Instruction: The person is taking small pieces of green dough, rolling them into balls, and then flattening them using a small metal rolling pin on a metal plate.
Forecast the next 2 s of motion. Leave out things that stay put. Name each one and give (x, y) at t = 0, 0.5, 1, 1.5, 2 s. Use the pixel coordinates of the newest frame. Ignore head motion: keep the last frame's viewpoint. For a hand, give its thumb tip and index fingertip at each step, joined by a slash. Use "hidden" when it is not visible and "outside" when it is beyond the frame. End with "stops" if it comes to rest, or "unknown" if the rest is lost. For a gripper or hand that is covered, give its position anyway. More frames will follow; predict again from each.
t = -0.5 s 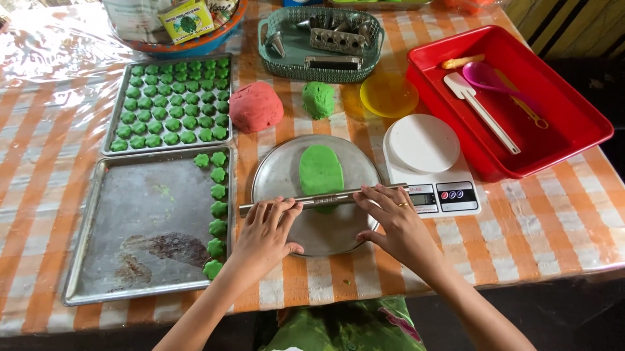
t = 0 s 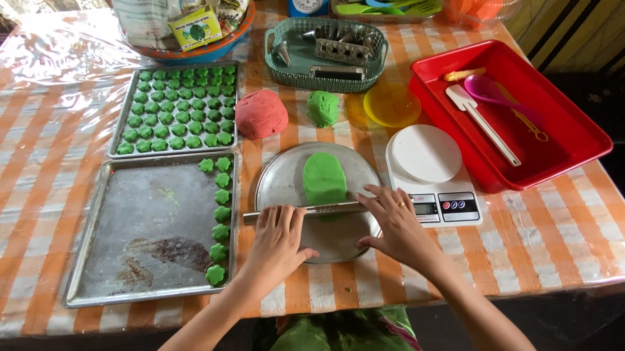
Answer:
small metal rolling pin: (325, 209) (322, 187) (322, 165) (325, 156) (321, 170)
left hand: (314, 255)/(302, 213) (330, 205)/(301, 171) (312, 142)/(302, 160) (308, 134)/(296, 148) (314, 176)/(302, 151)
right hand: (358, 246)/(356, 198) (338, 186)/(347, 156) (336, 128)/(349, 99) (340, 112)/(348, 97) (337, 153)/(343, 137)

